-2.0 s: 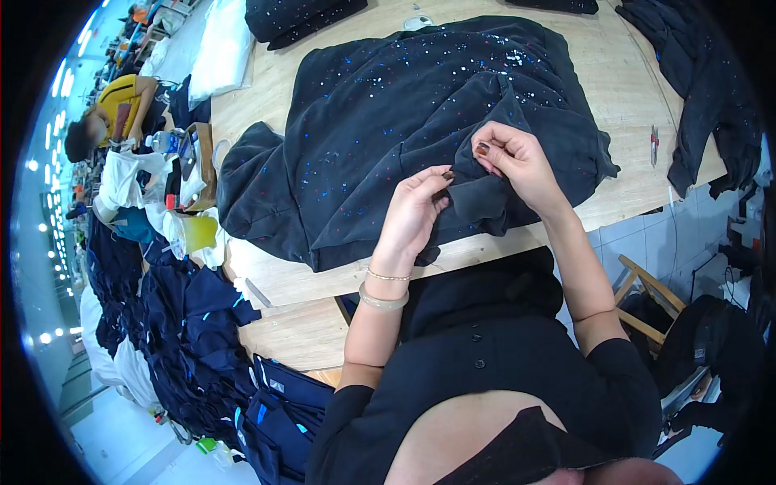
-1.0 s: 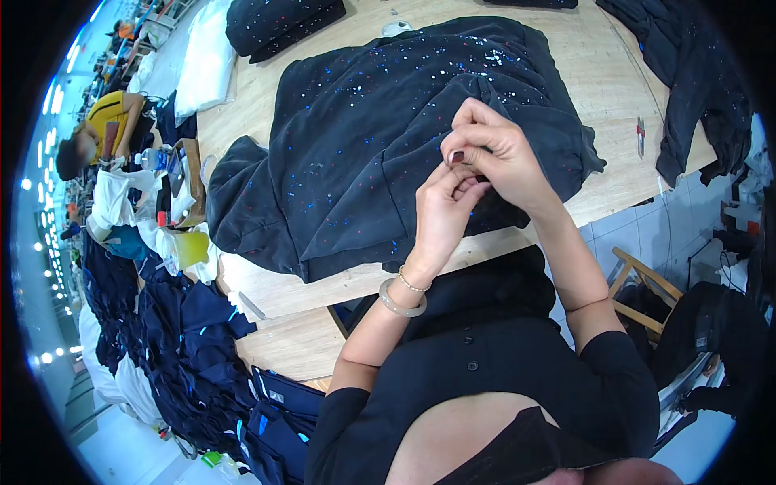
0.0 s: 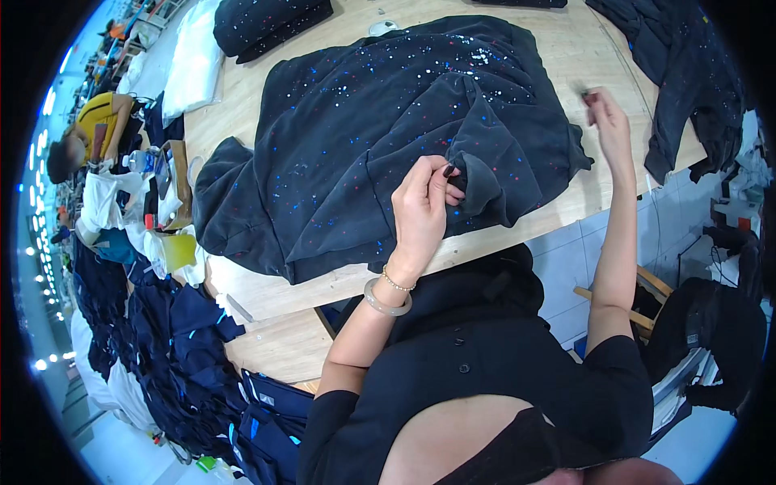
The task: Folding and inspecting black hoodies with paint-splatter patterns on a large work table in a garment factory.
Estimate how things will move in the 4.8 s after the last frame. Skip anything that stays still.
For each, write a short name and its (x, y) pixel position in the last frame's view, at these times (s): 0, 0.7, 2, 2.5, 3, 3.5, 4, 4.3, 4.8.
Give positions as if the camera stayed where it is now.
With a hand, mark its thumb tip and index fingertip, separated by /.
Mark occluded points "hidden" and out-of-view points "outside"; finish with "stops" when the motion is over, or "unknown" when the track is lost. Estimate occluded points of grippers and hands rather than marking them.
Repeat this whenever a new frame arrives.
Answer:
black paint-splatter hoodie: (390, 145) (377, 149) (383, 146) (371, 158) (368, 158) (377, 158) (380, 146) (370, 153) (369, 160)
red-handled thread snips: (586, 97) (488, 143) (624, 127) stops
left hand: (441, 169)/(448, 170) (401, 182)/(412, 179) (397, 170)/(398, 150) (391, 177)/(369, 129) (245, 213)/(236, 195) (441, 72)/(431, 83) (213, 169)/(206, 179) (207, 231)/(205, 240) (291, 226)/(287, 231)
right hand: (589, 103)/(584, 100) (495, 151)/(497, 136) (497, 208)/(481, 168) (521, 191)/(501, 154) (458, 212)/(421, 189) (458, 220)/(424, 206) (461, 229)/(450, 206) (431, 201)/(412, 167) (437, 210)/(416, 176)

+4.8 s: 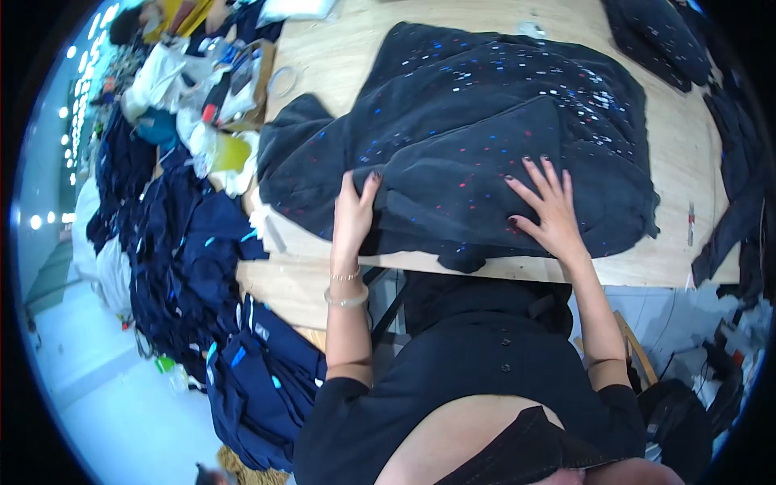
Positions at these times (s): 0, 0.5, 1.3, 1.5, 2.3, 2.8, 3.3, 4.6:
black paint-splatter hoodie: (473, 145) (457, 156) (459, 148) (467, 142) (477, 145) (481, 144) (494, 138) (474, 174)
left hand: (366, 176)/(357, 178) (303, 215)/(307, 218) (240, 292)/(231, 288) (246, 189)/(252, 182) (461, 41)/(458, 39) (450, 34)/(446, 33) (521, 57)/(518, 48) (481, 59)/(454, 63)
right hand: (515, 220)/(511, 181) (521, 206)/(514, 172) (522, 208)/(512, 175) (583, 102)/(572, 90) (511, 79)/(502, 78) (457, 149)/(459, 118) (595, 110)/(602, 104) (622, 150)/(626, 158)

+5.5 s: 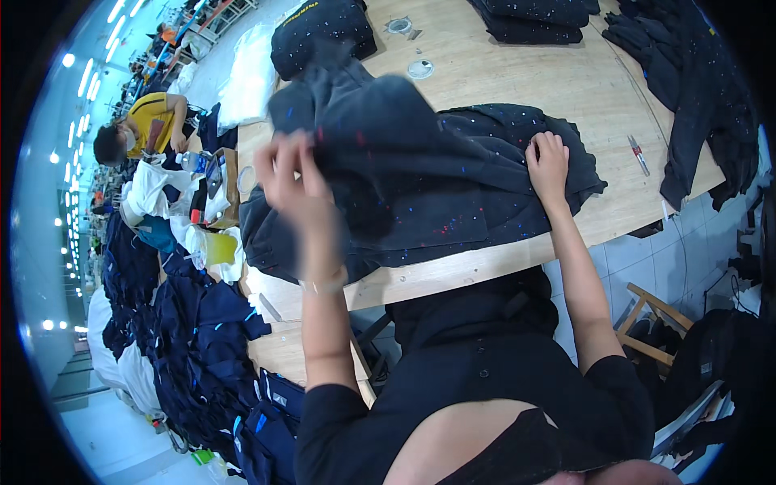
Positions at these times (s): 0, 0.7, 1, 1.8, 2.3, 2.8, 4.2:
black paint-splatter hoodie: (418, 188) (429, 196) (422, 190) (420, 197) (400, 206) (413, 207) (411, 207)
left hand: (303, 143)/(300, 138) (352, 322)/(368, 302) (482, 207)/(489, 174) (474, 230)/(500, 222) (305, 177)/(299, 159) (292, 214)/(286, 200) (310, 191)/(312, 174)
right hand: (531, 145)/(534, 146) (596, 164)/(597, 180) (600, 138)/(599, 141) (597, 187)/(593, 180) (538, 165)/(533, 140) (589, 136)/(585, 125) unknown

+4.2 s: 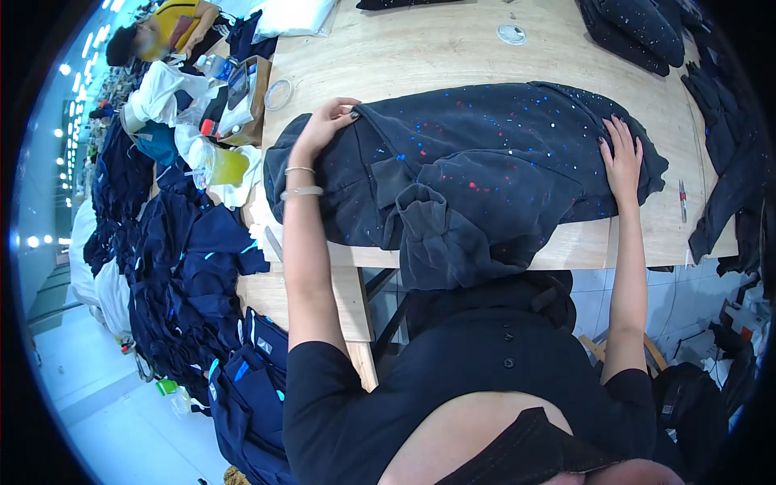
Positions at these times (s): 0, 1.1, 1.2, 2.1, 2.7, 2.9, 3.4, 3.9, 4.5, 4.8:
black paint-splatter hoodie: (461, 170) (454, 168) (455, 169) (458, 162) (466, 164) (464, 157) (473, 159) (504, 160) (471, 161) (471, 163)
red-handled thread snips: (683, 200) (683, 200) (683, 200) (683, 200) (683, 200) (683, 200) (683, 200) (667, 176) (635, 136) (528, 191)
left hand: (353, 122)/(359, 105) (402, 189)/(415, 186) (410, 201)/(421, 193) (448, 243)/(445, 203) (462, 207)/(467, 194) (490, 225)/(481, 208) (508, 230)/(502, 213) (476, 199)/(482, 203) (483, 191)/(485, 194) (491, 189)/(491, 193)

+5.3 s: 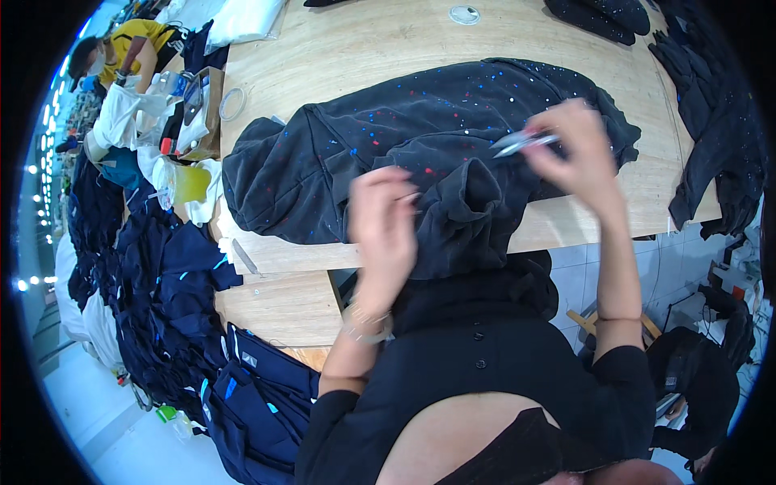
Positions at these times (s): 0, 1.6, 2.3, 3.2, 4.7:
black paint-splatter hoodie: (427, 148) (454, 145) (468, 152) (469, 145) (462, 152)
red-handled thread snips: (521, 142) (671, 179) stops
left hand: (400, 198)/(403, 198) (352, 132)/(356, 127) (489, 79)/(479, 73) (469, 64)/(454, 66) (407, 108)/(410, 92)
right hand: (548, 149)/(555, 133) (713, 157)/(710, 148) (579, 141)/(571, 170) (565, 157)/(559, 164) (646, 184)/(631, 191)

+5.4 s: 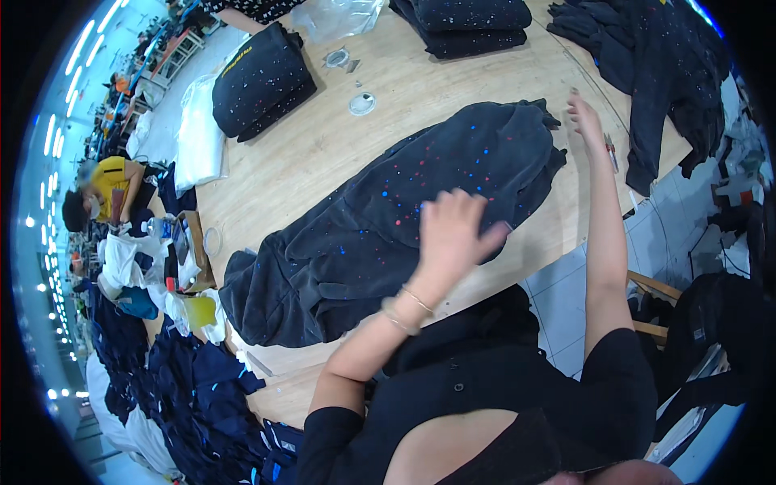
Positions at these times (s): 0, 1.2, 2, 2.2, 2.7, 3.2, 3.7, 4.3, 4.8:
black paint-splatter hoodie: (394, 224) (389, 234) (376, 243) (362, 253) (378, 241) (377, 239) (383, 240) (383, 240) (394, 233)
left hand: (481, 218)/(474, 198) (504, 291)/(510, 247) (369, 300)/(357, 275) (380, 303)/(367, 278) (328, 277)/(328, 288) (292, 249)/(278, 237) (431, 253)/(425, 223) (371, 158)/(369, 138) (400, 143)/(392, 143)
right hand: (573, 96)/(567, 104) (562, 119)/(569, 134) (548, 130)/(563, 142) (535, 120)/(543, 108) (462, 250)/(425, 222) (467, 250)/(426, 229) (410, 154)/(405, 151) (468, 191)/(469, 189) (469, 254)/(479, 251)

